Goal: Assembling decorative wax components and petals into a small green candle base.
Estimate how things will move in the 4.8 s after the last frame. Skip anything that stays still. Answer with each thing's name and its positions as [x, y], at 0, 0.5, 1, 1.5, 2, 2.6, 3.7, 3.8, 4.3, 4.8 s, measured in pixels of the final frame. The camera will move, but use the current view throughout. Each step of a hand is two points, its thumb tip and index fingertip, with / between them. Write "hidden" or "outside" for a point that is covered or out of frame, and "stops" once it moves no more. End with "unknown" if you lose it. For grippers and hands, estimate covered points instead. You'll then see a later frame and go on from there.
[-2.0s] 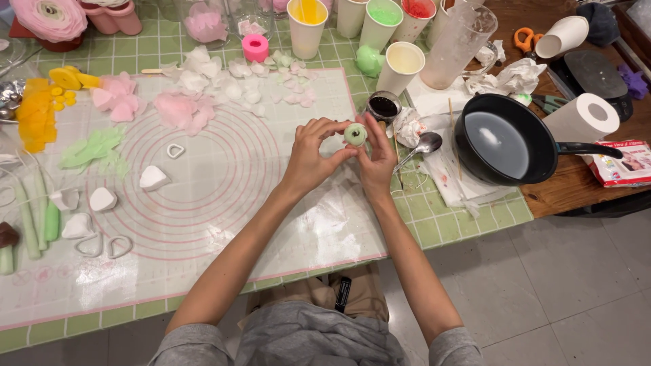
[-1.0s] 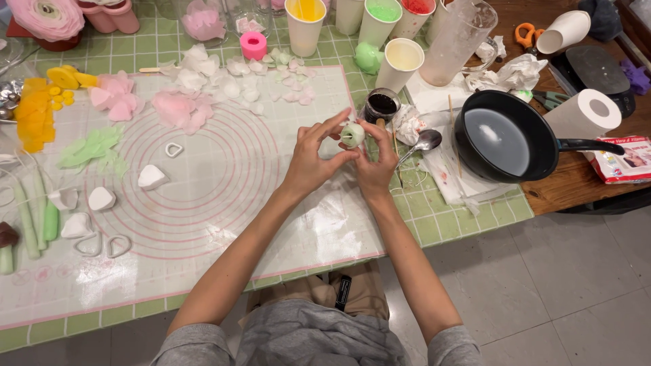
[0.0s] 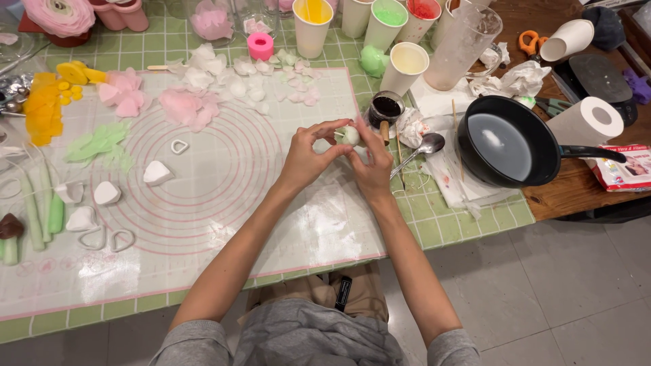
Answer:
small green wax flower candle: [348, 135] [362, 129] [358, 129] [351, 132] [343, 128] [344, 131] [364, 133] stops
thin white wax petal: hidden hidden hidden [449, 98] hidden hidden [367, 118] [367, 120] [368, 123] hidden
left hand: [351, 151]/[348, 121] [252, 73]/[249, 70] [256, 95]/[255, 93] [449, 90]/[445, 79] [486, 134]/[493, 138] [496, 146]/[505, 140] [361, 114]/[360, 111] [363, 118]/[363, 113] stops
right hand: [347, 149]/[360, 119] [354, 139]/[360, 121] [353, 138]/[352, 123] [352, 140]/[344, 142] [354, 135]/[342, 123] [347, 143]/[347, 125] [356, 145]/[372, 113] [354, 145]/[370, 114] [357, 144]/[368, 119] [361, 142]/[369, 120]

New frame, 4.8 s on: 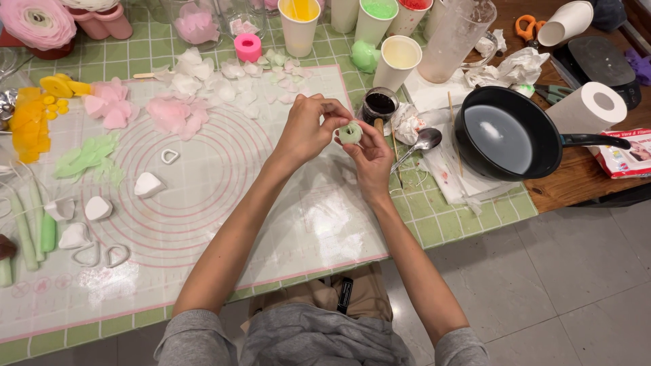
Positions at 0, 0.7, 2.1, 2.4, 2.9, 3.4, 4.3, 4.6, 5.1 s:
small green wax flower candle: [350, 133] [349, 134] [364, 128] [360, 131] [363, 132] [360, 126] [357, 128] stops
left hand: [346, 122]/[348, 118] [344, 122]/[347, 116] [362, 144]/[363, 116] [365, 149]/[360, 120] [367, 145]/[368, 122] [367, 145]/[366, 113] [227, 95]/[227, 94] [233, 107]/[233, 102] [294, 63]/[293, 56]
right hand: [346, 143]/[354, 120] [345, 143]/[356, 123] [358, 136]/[368, 117] [357, 140]/[374, 122] [359, 141]/[375, 124] [362, 137]/[376, 120] [348, 138]/[354, 118] [348, 137]/[349, 121] [346, 136]/[346, 123]

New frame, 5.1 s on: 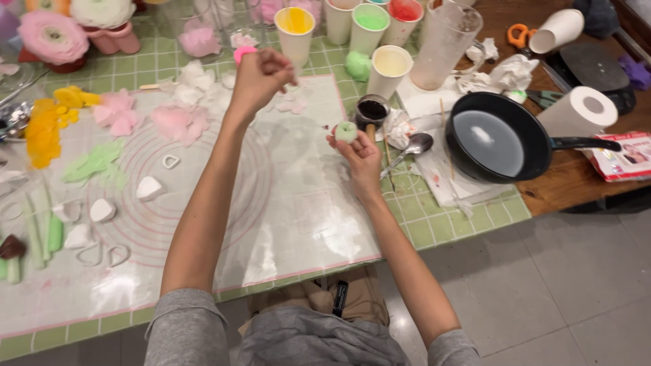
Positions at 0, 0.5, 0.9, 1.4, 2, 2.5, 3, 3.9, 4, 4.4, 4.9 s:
small green wax flower candle: [346, 132] [339, 128] [333, 125] [333, 124] [337, 124] [335, 132] stops
thin white wax petal: [296, 79] hidden hidden hidden [451, 102] [322, 107] [337, 119] hidden hidden hidden hidden
left hand: [288, 73]/[287, 66] [473, 110]/[475, 110] [472, 126]/[478, 123] [472, 130]/[478, 126] [445, 96]/[448, 90] [317, 106]/[317, 102] [327, 118]/[331, 114] [329, 123]/[334, 119] stops
right hand: [339, 142]/[340, 129] [343, 133]/[331, 130] [340, 131]/[329, 120] [335, 134]/[335, 120] [343, 140]/[352, 125] [330, 143]/[344, 123] [330, 145]/[346, 125] [328, 148]/[341, 123] [327, 148]/[340, 124] [326, 148]/[341, 122] [334, 144]/[343, 125]

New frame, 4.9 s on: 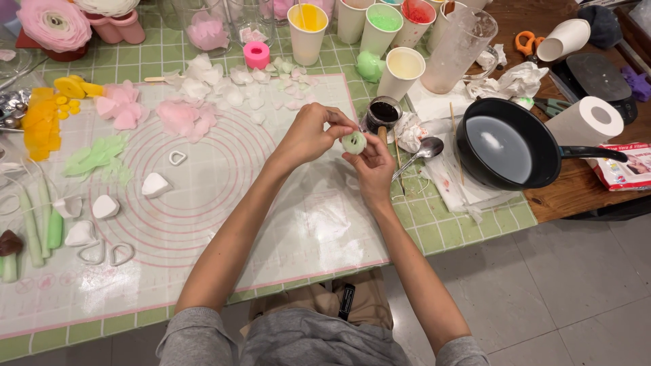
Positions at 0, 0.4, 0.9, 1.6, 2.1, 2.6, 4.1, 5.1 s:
thin white wax petal: hidden hidden hidden [335, 77] hidden hidden [357, 125] hidden
left hand: [348, 131]/[352, 127] [349, 125]/[358, 120] [249, 87]/[254, 84] [329, 78]/[330, 67] [494, 128]/[501, 123] [491, 129]/[491, 135] [350, 120]/[350, 116] [350, 129]/[353, 128]
right hand: [347, 152]/[357, 133] [350, 147]/[355, 126] [345, 151]/[349, 132] [348, 148]/[348, 130] [347, 151]/[351, 131] [356, 143]/[350, 127] [348, 152]/[365, 133] [348, 150]/[363, 120]

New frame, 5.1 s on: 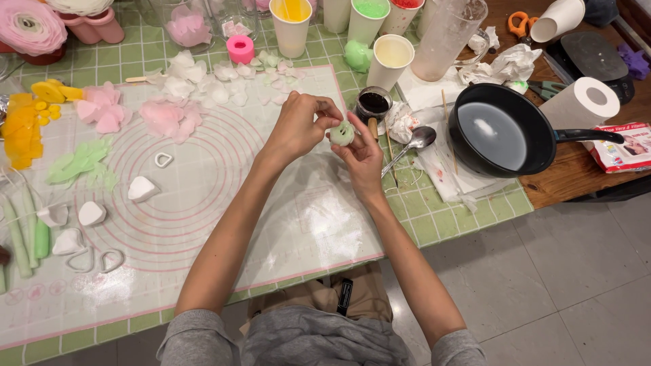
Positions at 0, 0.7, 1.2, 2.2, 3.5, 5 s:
small green wax flower candle: [342, 133] [351, 130] [353, 130] [353, 130] [364, 131] [363, 130]
left hand: [335, 123]/[338, 122] [355, 156]/[360, 116] [350, 148]/[360, 119] [348, 147]/[360, 122] [376, 142]/[373, 121] [366, 149]/[362, 117]
right hand: [335, 145]/[349, 113] [346, 143]/[360, 117] [346, 141]/[373, 107] [346, 140]/[359, 120] [359, 138]/[377, 125] [355, 139]/[367, 119]

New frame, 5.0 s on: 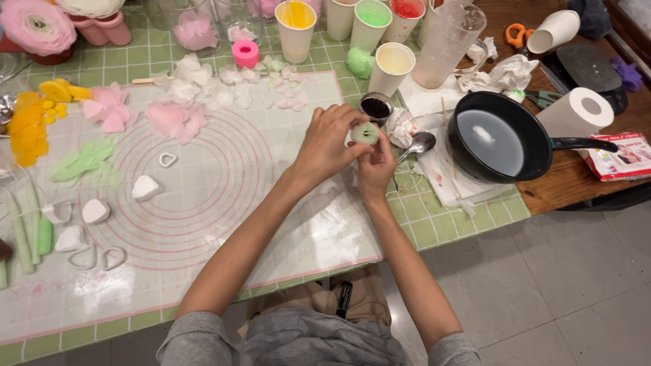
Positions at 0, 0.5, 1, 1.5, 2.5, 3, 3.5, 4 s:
small green wax flower candle: [365, 134] [366, 130] [360, 131] [354, 134] [339, 136] [342, 139] [349, 142] [348, 143]
thin white wax petal: hidden hidden [245, 102] [264, 82] hidden hidden [352, 101] [351, 130]
left hand: [368, 152]/[365, 121] [364, 153]/[355, 106] [242, 109]/[244, 97] [258, 83]/[257, 69] [474, 127]/[477, 131] [490, 155]/[495, 159] [345, 95]/[346, 91] [340, 127]/[346, 124]
right hand: [356, 143]/[368, 124] [358, 141]/[367, 123] [350, 141]/[355, 116] [344, 145]/[359, 118] [330, 150]/[344, 126] [331, 153]/[351, 124] [340, 155]/[356, 130] [338, 155]/[358, 125]

